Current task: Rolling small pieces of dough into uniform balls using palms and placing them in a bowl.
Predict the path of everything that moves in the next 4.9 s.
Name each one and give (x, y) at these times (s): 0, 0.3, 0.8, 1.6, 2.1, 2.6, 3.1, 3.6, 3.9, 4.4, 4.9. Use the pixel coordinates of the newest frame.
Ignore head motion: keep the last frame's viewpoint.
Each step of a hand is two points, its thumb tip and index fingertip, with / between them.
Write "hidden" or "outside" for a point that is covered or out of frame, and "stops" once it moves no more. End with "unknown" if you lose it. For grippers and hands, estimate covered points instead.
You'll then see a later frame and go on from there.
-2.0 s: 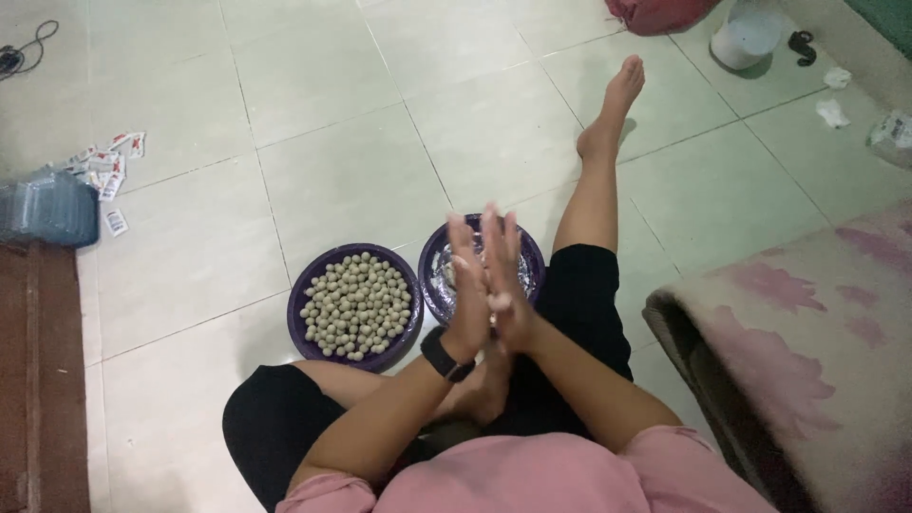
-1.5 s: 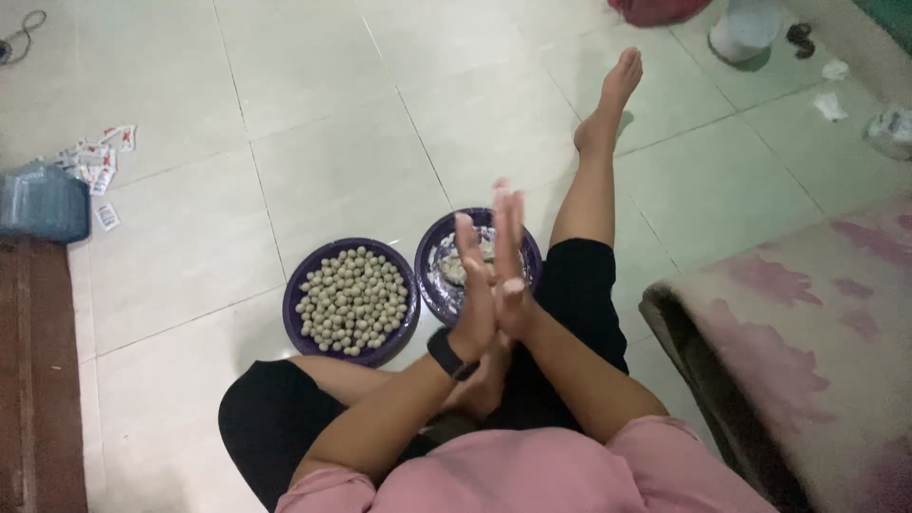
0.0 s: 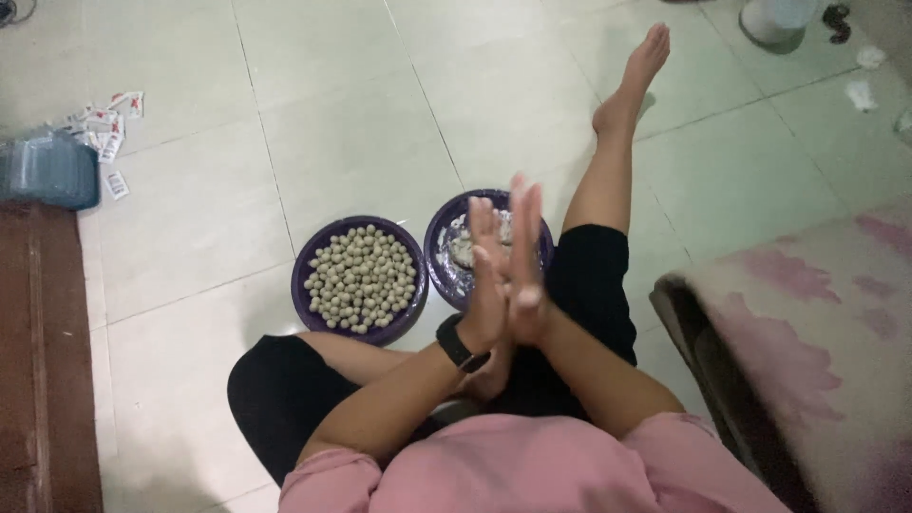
small dough ball: hidden hidden (503, 292) (503, 288) (503, 285) (514, 277) (507, 271) (501, 266) (496, 269) (512, 257) (493, 270)
left hand: (470, 250)/(470, 202) (487, 262)/(481, 213) (467, 252)/(462, 203) (484, 265)/(472, 209) (484, 262)/(461, 203) (476, 267)/(466, 197) (499, 223)/(467, 185) (456, 219)/(446, 175) (465, 231)/(454, 177) (464, 252)/(472, 170) (444, 253)/(459, 178)
right hand: (541, 297)/(522, 192) (550, 296)/(538, 190) (532, 278)/(523, 187) (524, 292)/(522, 196) (541, 291)/(523, 192) (553, 254)/(524, 175) (562, 265)/(544, 158) (514, 262)/(506, 177) (523, 250)/(509, 181) (534, 251)/(512, 165) (525, 261)/(509, 183)

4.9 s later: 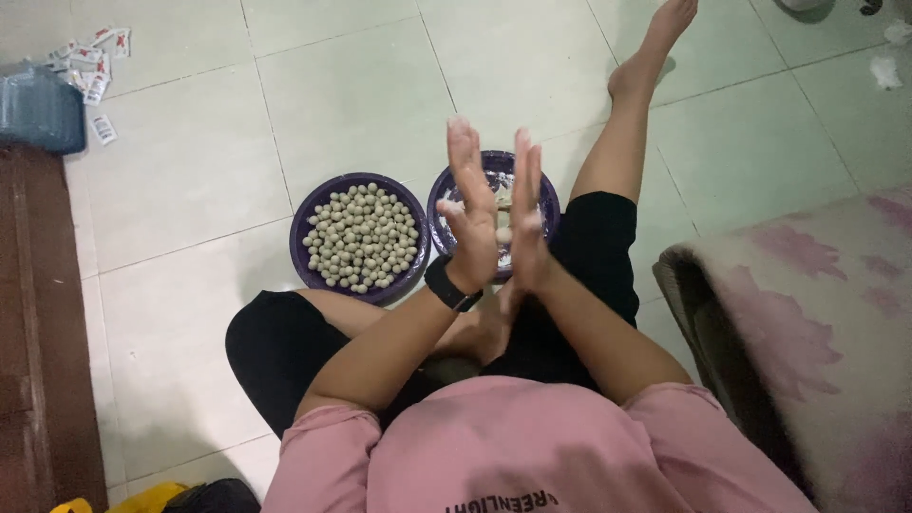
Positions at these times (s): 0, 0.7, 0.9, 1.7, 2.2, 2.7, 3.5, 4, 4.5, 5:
small dough ball: (503, 235) (513, 228) (502, 240) (485, 232) (465, 237) (439, 248) (402, 224) (396, 240) (399, 243) hidden
large lump of dough: (496, 208) (496, 208) (496, 208) (496, 208) (496, 208) (496, 208) (496, 208) (496, 208) (496, 208) (495, 185)
left hand: (453, 215)/(471, 135) (450, 226)/(462, 132) (454, 226)/(471, 142) (428, 221)/(441, 135) (407, 229)/(420, 140) (379, 239)/(383, 154) (354, 212)/(365, 157) (348, 212)/(362, 180) (363, 208)/(371, 201) (472, 198)/(468, 182)
right hand: (538, 227)/(526, 143) (559, 231)/(538, 120) (555, 233)/(530, 125) (519, 239)/(487, 138) (491, 247)/(456, 156) (461, 259)/(419, 181) (405, 182)/(382, 144) (391, 201)/(381, 174) (395, 225)/(393, 196) (531, 157)/(530, 156)

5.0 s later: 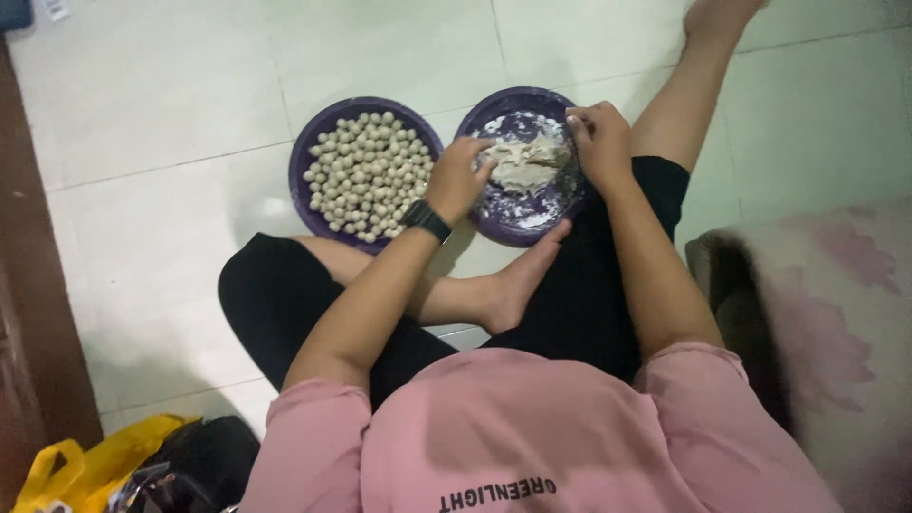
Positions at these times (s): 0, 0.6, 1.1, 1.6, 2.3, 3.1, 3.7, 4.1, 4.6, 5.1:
small piece of dough: hidden hidden hidden hidden hidden hidden (540, 154) (550, 165) (542, 190) (527, 202)
left hand: (493, 164)/(490, 144) (521, 153)/(518, 148) (526, 150)/(526, 128) (525, 172)/(521, 158) (526, 170)/(527, 156) (533, 158)/(528, 159) (530, 158)/(531, 151) (550, 184)/(547, 158) (535, 197)/(511, 155) (484, 170)/(484, 139)
right hand: (565, 121)/(564, 119) (539, 167)/(530, 154) (540, 161)/(537, 161) (548, 178)/(548, 164) (545, 171)/(540, 156) (539, 167)/(542, 161) (543, 165)/(548, 159) (558, 171)/(550, 168) (539, 195)/(567, 158) (514, 211)/(530, 195)

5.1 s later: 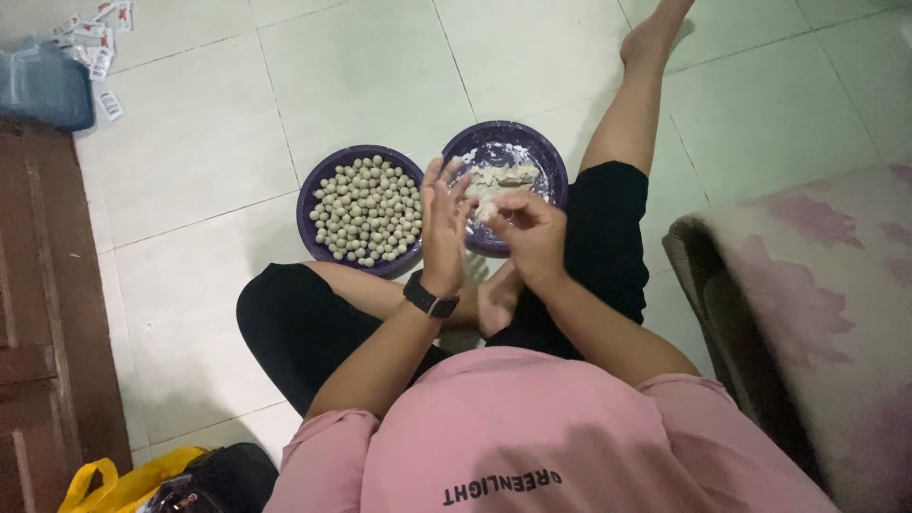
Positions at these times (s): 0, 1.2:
right hand: (476, 220)/(489, 204) (469, 210)/(463, 152)

